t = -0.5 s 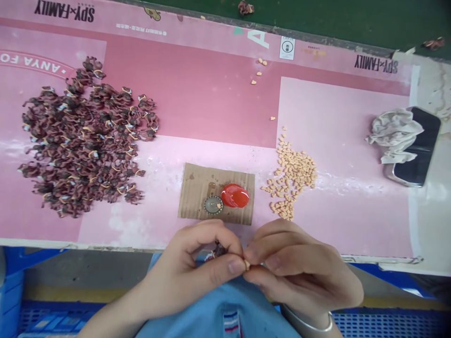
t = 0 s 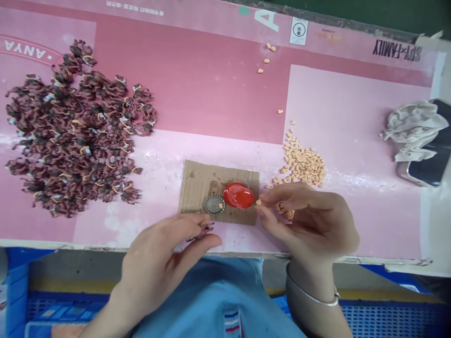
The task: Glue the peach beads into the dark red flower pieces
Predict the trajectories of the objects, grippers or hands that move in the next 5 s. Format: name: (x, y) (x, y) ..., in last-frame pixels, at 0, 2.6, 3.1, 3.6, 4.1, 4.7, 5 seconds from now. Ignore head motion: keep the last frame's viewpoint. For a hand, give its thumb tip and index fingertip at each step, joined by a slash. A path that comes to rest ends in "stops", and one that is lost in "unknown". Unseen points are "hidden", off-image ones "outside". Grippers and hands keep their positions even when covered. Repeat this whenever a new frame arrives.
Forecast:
dark red flower piece: (204, 228) hidden outside stops
dark red flower piece: (130, 194) (130, 194) (130, 194) (130, 194) (130, 194) (144, 200) (139, 210)
peach bead: hidden hidden (333, 181) (299, 216) (242, 277) (256, 202) (256, 202)
right hand: (255, 205)/(280, 211) (330, 186)/(331, 182) (333, 188)/(348, 194) (267, 283)/(257, 290) (240, 271)/(274, 292) (257, 210)/(275, 217) (257, 208)/(274, 215)

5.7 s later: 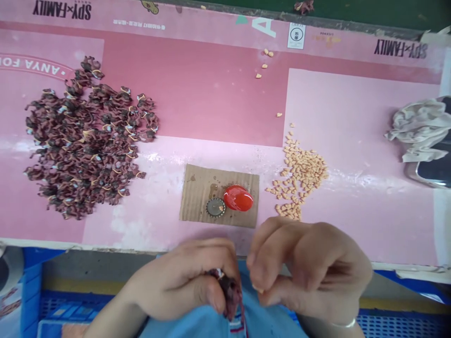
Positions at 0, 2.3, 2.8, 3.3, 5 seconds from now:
dark red flower piece: (227, 289) hidden outside stops
right hand: (265, 286)/(299, 301) (334, 175)/(336, 172) (325, 207)/(341, 216) (246, 269)/(225, 278) (261, 206)/(259, 215)

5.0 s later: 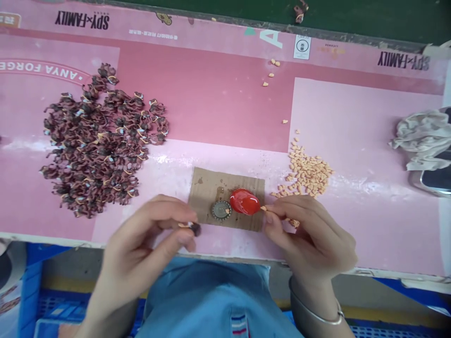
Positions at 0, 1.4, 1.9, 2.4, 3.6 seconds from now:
dark red flower piece: (189, 228) hidden outside stops
peach bead: hidden hidden hidden (299, 225) (261, 207)
right hand: (267, 209)/(266, 217) (311, 228)/(313, 227) (309, 225)/(305, 223) (304, 228)/(303, 229) (266, 206)/(264, 216)

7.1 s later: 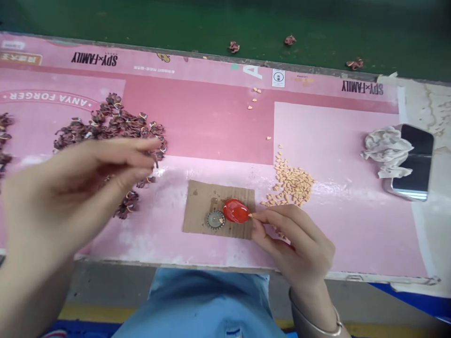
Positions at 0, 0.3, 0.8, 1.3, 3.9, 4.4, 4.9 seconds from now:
dark red flower piece: hidden (171, 215) (216, 236) (224, 250) (228, 40) stops
peach bead: (250, 216) (251, 215) (256, 223) (231, 248) hidden hidden hidden
right hand: (260, 212)/(255, 222) (261, 212)/(256, 223) (262, 217)/(258, 233) (244, 245)/(233, 252) (300, 221)/(297, 224) (326, 245)/(315, 233) (361, 277)/(355, 295)

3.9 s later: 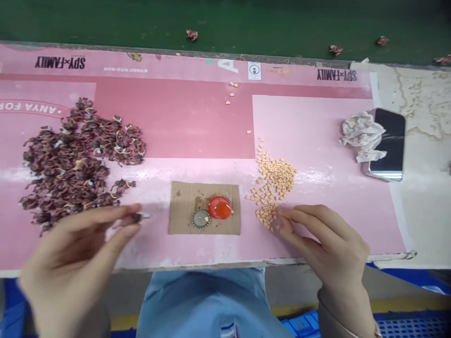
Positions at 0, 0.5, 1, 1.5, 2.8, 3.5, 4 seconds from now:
dark red flower piece: hidden (177, 230) (177, 233) (175, 232) (186, 237) (196, 255) (195, 241)
peach bead: hidden hidden hidden (281, 206) hidden hidden (233, 218)
right hand: (283, 212)/(279, 215) (308, 232)/(297, 222) (339, 260)/(335, 278) (286, 211)/(284, 210) (279, 203)/(277, 212) (233, 267)/(217, 260) (238, 217)/(232, 228)

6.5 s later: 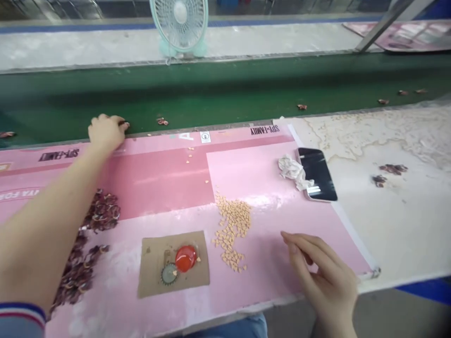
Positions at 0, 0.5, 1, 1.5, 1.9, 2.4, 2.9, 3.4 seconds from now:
dark red flower piece: (123, 125) (128, 156) (137, 209) (157, 324) (150, 319) (142, 314) (135, 308) (153, 302)
peach bead: hidden hidden hidden hidden (176, 310) (172, 310) (196, 262) (184, 295)
right hand: (292, 243)/(281, 242) (258, 230)/(255, 228) (255, 230)/(250, 232) (187, 312)/(170, 331) (186, 301)/(175, 318) (180, 296)/(175, 313) (203, 259)/(196, 270) (190, 285)/(182, 298)

